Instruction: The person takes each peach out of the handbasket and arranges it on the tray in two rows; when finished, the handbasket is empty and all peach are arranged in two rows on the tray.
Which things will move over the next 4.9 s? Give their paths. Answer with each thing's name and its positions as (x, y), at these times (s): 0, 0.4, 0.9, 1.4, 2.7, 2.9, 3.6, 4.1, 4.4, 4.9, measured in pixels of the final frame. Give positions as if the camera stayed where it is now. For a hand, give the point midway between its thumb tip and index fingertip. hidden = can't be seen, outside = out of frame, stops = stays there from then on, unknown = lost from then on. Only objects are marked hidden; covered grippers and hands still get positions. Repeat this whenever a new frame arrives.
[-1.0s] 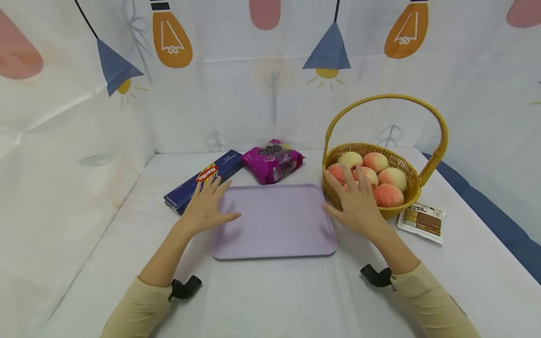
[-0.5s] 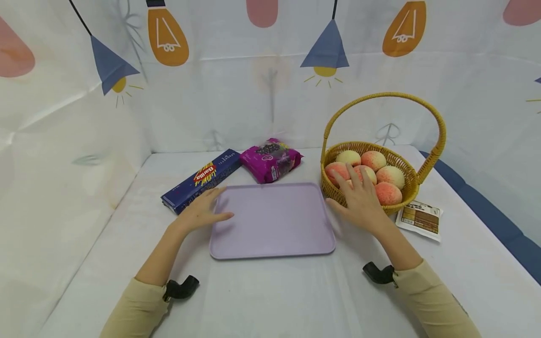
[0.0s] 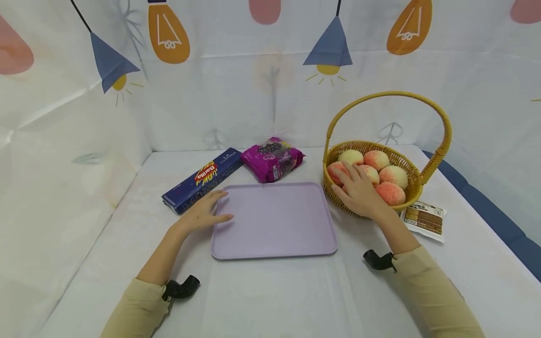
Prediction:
pink and cream peach: (337, 172) (337, 172) (337, 172) (335, 173) (339, 166) (341, 163) (339, 159) (338, 158) (338, 158) (320, 158)
right hand: (335, 178) (334, 174) (333, 175) (332, 171) (338, 166) (340, 163) (335, 157) (335, 155) (333, 154) (313, 158)

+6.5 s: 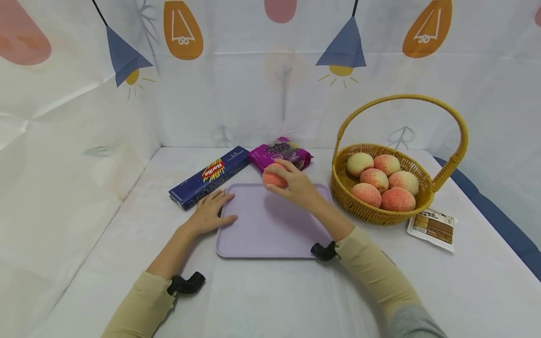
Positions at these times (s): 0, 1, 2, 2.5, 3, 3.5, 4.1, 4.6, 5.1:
pink and cream peach: (276, 177) (258, 186) (253, 189) stops
right hand: (266, 180) (248, 189) (243, 191) (245, 190) (250, 184) (281, 176) (310, 174) (332, 181) (352, 188)

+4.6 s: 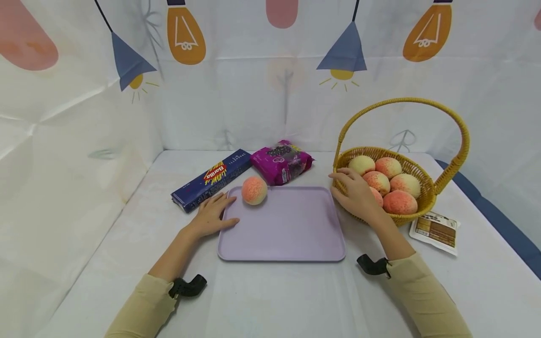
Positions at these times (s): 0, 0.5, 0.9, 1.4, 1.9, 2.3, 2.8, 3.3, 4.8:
pink and cream peach: (374, 197) (374, 197) (374, 197) (374, 197) (374, 197) (360, 192) (357, 186) (355, 179) (352, 174)
right hand: (333, 184) (353, 190) (365, 201) (368, 200) (361, 196) (358, 194) (354, 188) (351, 185) (349, 175)

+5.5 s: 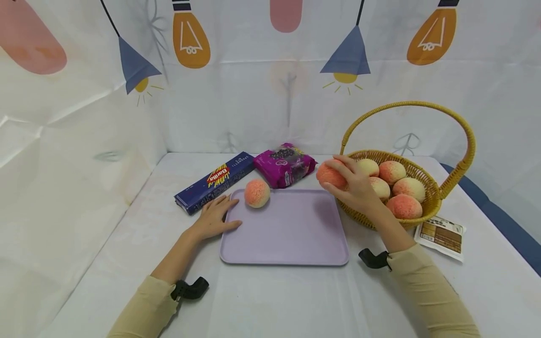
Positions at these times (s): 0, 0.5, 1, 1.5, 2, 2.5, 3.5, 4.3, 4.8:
pink and cream peach: (331, 176) (315, 178) (304, 181) (295, 184) (290, 187) (286, 190) (281, 195) stops
right hand: (328, 176) (310, 179) (297, 183) (289, 185) (282, 189) (279, 194) (274, 198) (275, 199) (280, 193)

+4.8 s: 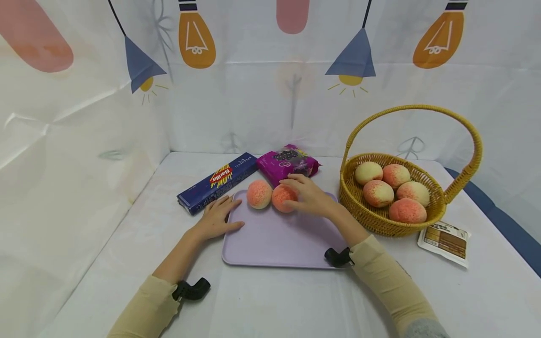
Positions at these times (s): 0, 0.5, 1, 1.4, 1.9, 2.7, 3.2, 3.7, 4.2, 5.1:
pink and cream peach: (378, 193) (378, 193) (378, 193) (378, 193) (378, 193) (375, 195) (372, 196) (367, 196) (365, 191) (365, 178)
right hand: (283, 195) (301, 185) (319, 181) (340, 175) (363, 174) (372, 182) (372, 183) (360, 191) (361, 185) (361, 173)

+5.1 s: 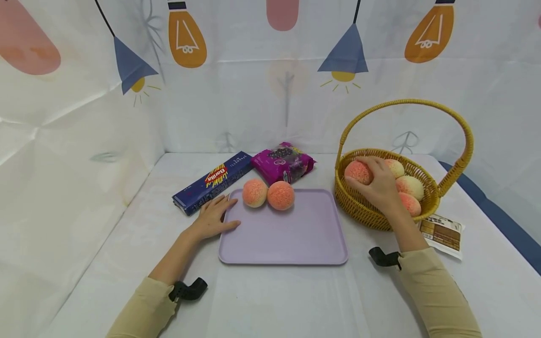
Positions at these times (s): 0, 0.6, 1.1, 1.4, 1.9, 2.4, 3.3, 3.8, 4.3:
pink and cream peach: (358, 174) (339, 174) (322, 181) (319, 182) (316, 182) (311, 177) (304, 186) (303, 188) (304, 194)
right hand: (355, 169) (336, 170) (318, 177) (314, 178) (312, 178) (306, 173) (299, 182) (298, 185) (297, 191)

